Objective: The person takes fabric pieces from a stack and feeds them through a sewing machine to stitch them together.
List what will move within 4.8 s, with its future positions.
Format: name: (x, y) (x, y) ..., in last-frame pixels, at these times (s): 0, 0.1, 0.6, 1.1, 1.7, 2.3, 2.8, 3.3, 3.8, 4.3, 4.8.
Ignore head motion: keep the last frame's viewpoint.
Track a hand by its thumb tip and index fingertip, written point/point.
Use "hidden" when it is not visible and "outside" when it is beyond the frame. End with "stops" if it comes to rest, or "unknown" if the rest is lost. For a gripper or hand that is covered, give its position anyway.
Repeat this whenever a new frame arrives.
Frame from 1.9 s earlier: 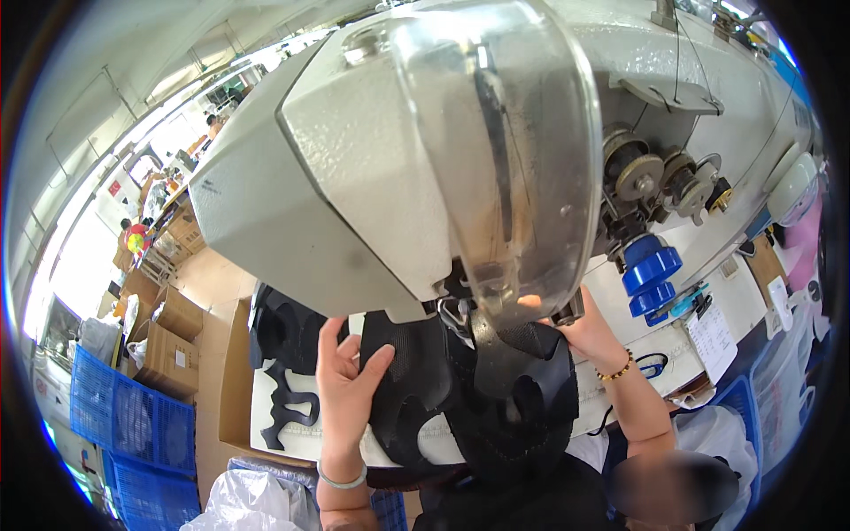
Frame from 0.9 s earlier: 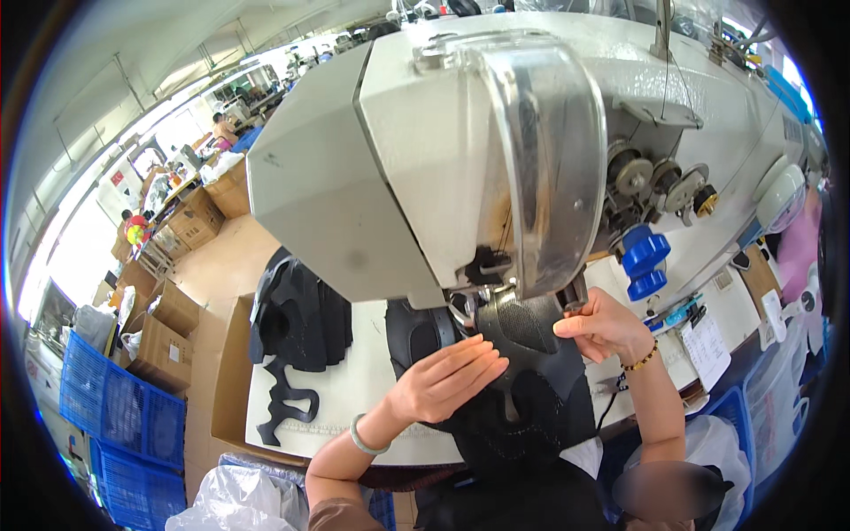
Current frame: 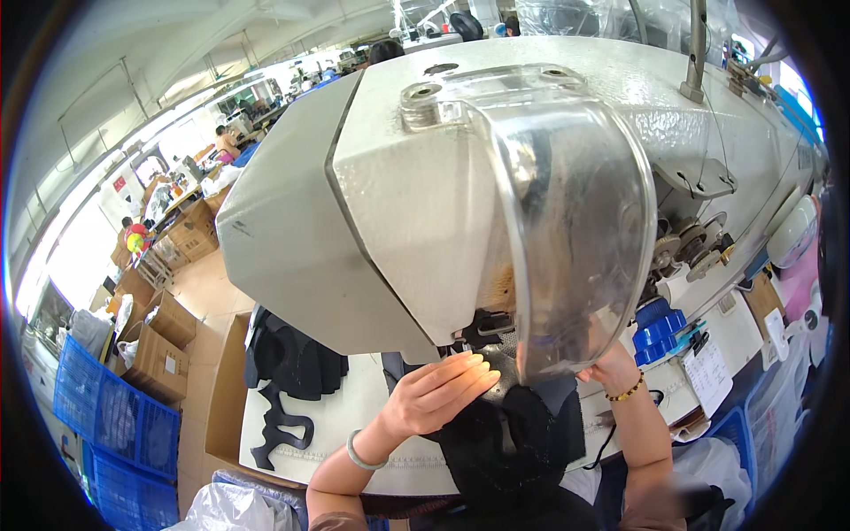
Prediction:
black mesh shoe upper: (498, 385) (498, 387) (510, 397) (498, 396) (483, 405) (486, 354) (492, 382) (476, 354) (491, 342) (489, 339) (424, 366)
left hand: (472, 381)/(491, 373) (469, 377)/(487, 371) (479, 387)/(482, 369) (467, 382)/(472, 363) (445, 370)/(442, 363) (483, 374)/(488, 363) (478, 377)/(478, 369) (479, 369)/(480, 358) (468, 356)/(465, 350) (465, 348)/(465, 338) (437, 317)/(437, 310)
right hand: (567, 334)/(555, 311) (564, 326)/(553, 309) (561, 350)/(551, 351) (547, 365)/(539, 382) (537, 376)/(531, 374) (532, 364)/(531, 351) (553, 340)/(554, 318) (561, 365)/(564, 354) (540, 393)/(531, 380) (547, 372)/(533, 357) (549, 374)/(540, 370)

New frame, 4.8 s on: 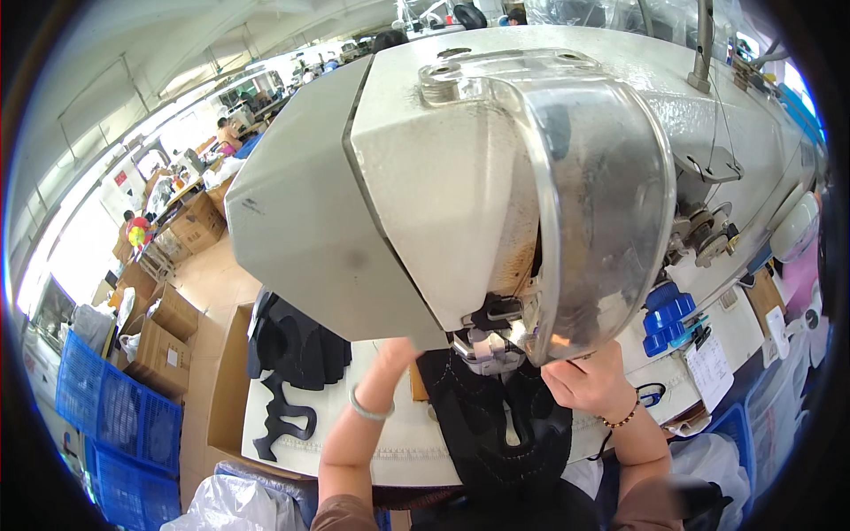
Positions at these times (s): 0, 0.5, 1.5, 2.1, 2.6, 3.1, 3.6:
black mesh shoe upper: (432, 353) (282, 311) (301, 304) (299, 341) stops
black mesh shoe upper: (509, 422) (509, 422) (499, 424) (478, 417) (524, 405) (531, 400) (533, 398)
left hand: (444, 306)/(445, 299) (332, 250)/(334, 243) (309, 317)/(293, 310) (429, 395)/(454, 394) (474, 383)/(514, 357) (477, 374)/(513, 353) (473, 369)/(513, 351)
right hand: (555, 364)/(547, 359) (581, 320)/(583, 275) (491, 426)/(509, 377) (497, 378)/(499, 383) (556, 331)/(552, 331) (555, 330)/(550, 335) (566, 356)/(552, 339)

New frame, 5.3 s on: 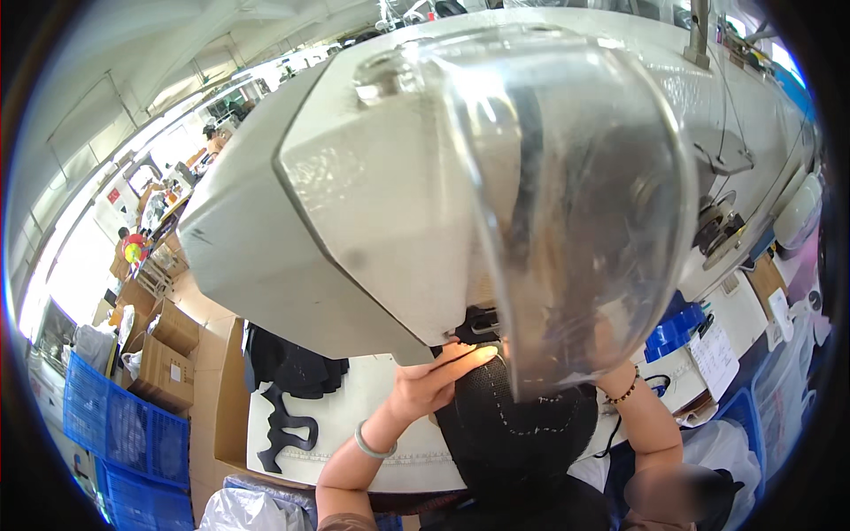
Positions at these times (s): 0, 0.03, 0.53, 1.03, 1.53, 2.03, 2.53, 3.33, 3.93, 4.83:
black mesh shoe upper: (518, 398) (518, 397) (509, 386) (511, 389) (505, 365) (501, 352) (505, 349) (508, 354) stops
left hand: (450, 367)/(482, 354) (448, 366)/(479, 353) (507, 391)/(496, 356) (504, 392)/(489, 360) (463, 368)/(475, 344) (452, 362)/(458, 350) (460, 358)/(467, 339) (479, 388)/(485, 347) (477, 386)/(482, 346) (477, 368)/(489, 355)
right hand: (549, 355)/(545, 341) (549, 355)/(546, 342) (555, 343)/(549, 324) (554, 354)/(547, 335) (549, 375)/(541, 366) (546, 370)/(530, 369) (556, 370)/(533, 373) (550, 353)/(526, 330) (563, 350)/(536, 340) (552, 351)/(544, 336)

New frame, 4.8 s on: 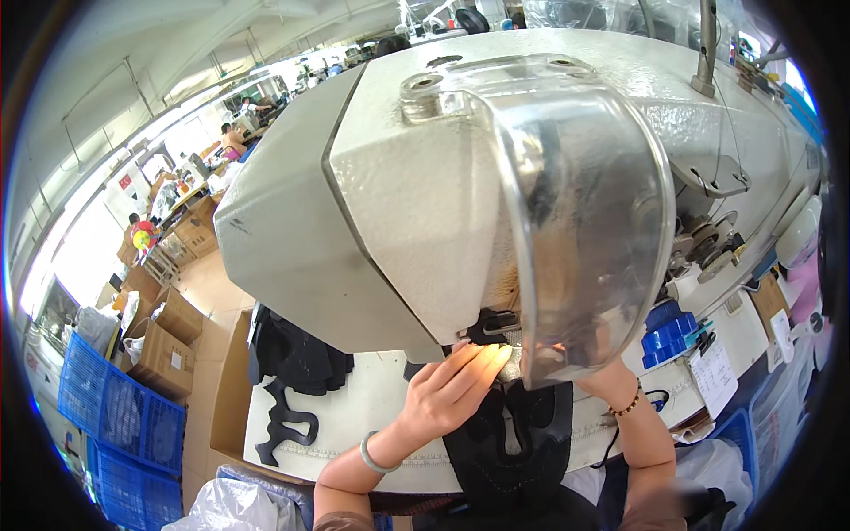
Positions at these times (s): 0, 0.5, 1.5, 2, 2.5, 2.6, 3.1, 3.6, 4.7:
black mesh shoe upper: (515, 366) (522, 374) (518, 380) (510, 404) (507, 399) (506, 398) (518, 400) (560, 409) (533, 437)
left hand: (482, 372)/(495, 360) (503, 373)/(509, 356) (480, 373)/(503, 362) (469, 372)/(488, 362) (464, 375)/(487, 354) (469, 378)/(494, 356) (465, 380)/(490, 357) (465, 407)/(484, 391) (314, 422)/(316, 431)
right hand: (556, 360)/(549, 345) (551, 387)/(539, 371) (531, 370)/(531, 347) (521, 383)/(515, 381) (523, 392)/(518, 385) (529, 388)/(526, 375) (586, 305)/(585, 301) (615, 457)/(609, 441) (535, 408)/(546, 372)

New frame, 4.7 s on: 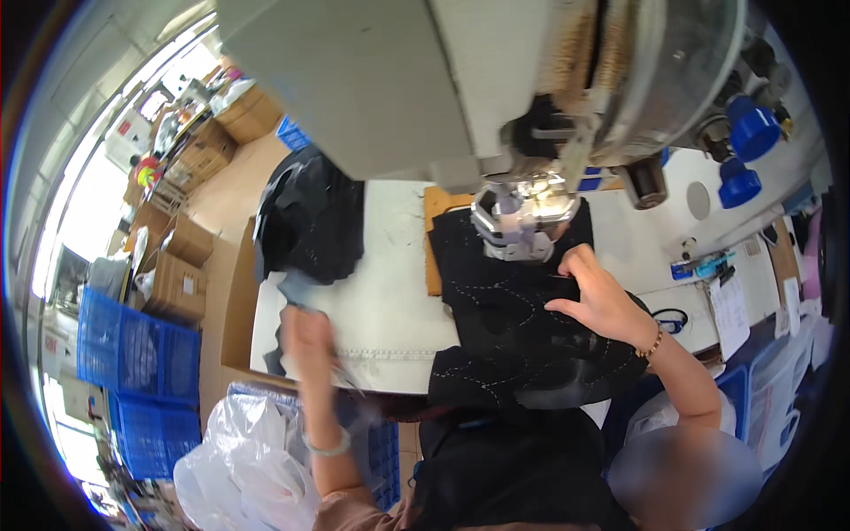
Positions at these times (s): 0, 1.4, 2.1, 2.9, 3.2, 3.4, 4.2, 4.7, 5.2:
black mesh shoe upper: (551, 339) (544, 291) (543, 293) (549, 272) (548, 263) (547, 269) (545, 274) (544, 270) (536, 284)
dark wavy cut-out overlay piece: (295, 312) (570, 267) (567, 272) (553, 272) (557, 248) (557, 250) (553, 253) (551, 247) (538, 284)
left hand: (317, 315)/(320, 327) (504, 251)/(488, 241) (501, 255)/(483, 243) (509, 248)/(513, 226) (522, 237)/(514, 216) (521, 239)/(515, 224) (522, 246)/(515, 225) (519, 242)/(517, 224) (488, 260)/(503, 235)
right hand: (554, 305)/(568, 266) (576, 291)/(584, 281) (574, 293)/(586, 285) (577, 289)/(577, 278) (586, 261)/(588, 253) (582, 264)/(584, 253) (574, 253)/(572, 230) (585, 245)/(579, 219) (559, 254)/(568, 249)

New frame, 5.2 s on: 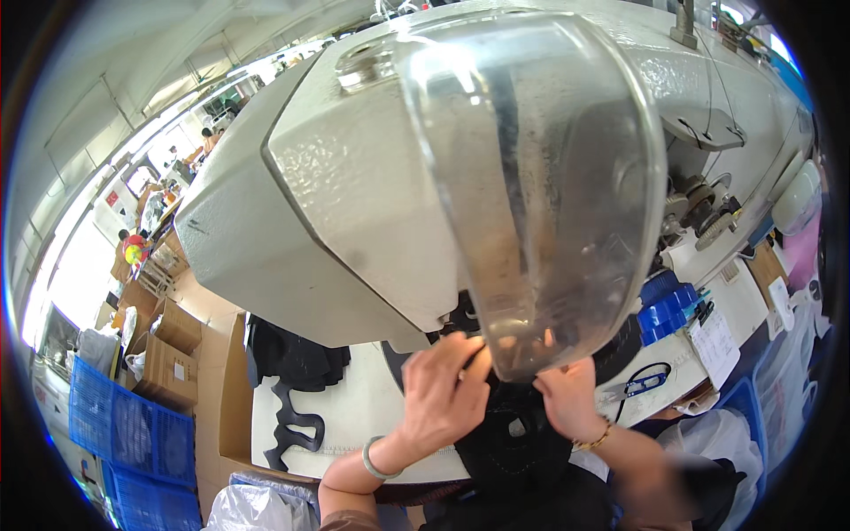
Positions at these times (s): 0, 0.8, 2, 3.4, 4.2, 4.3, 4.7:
black mesh shoe upper: (511, 385) (524, 396) (510, 386) (525, 401) (508, 392) (512, 394) (497, 391)
dark wavy cut-out overlay piece: (511, 388) (522, 381) (524, 376) (513, 376) (498, 365) (504, 361) (510, 355)
left hand: (465, 369)/(475, 348) (440, 374)/(439, 349) (552, 418)/(539, 422) (465, 346)/(456, 385) (457, 347)/(448, 332) (482, 379)/(486, 346) (481, 395)/(488, 347)
right hand: (530, 355)/(539, 347) (579, 378)/(585, 369) (562, 385)/(553, 372) (558, 386)/(548, 358) (527, 382)/(535, 346) (517, 383)/(527, 347) (495, 371)/(494, 361)

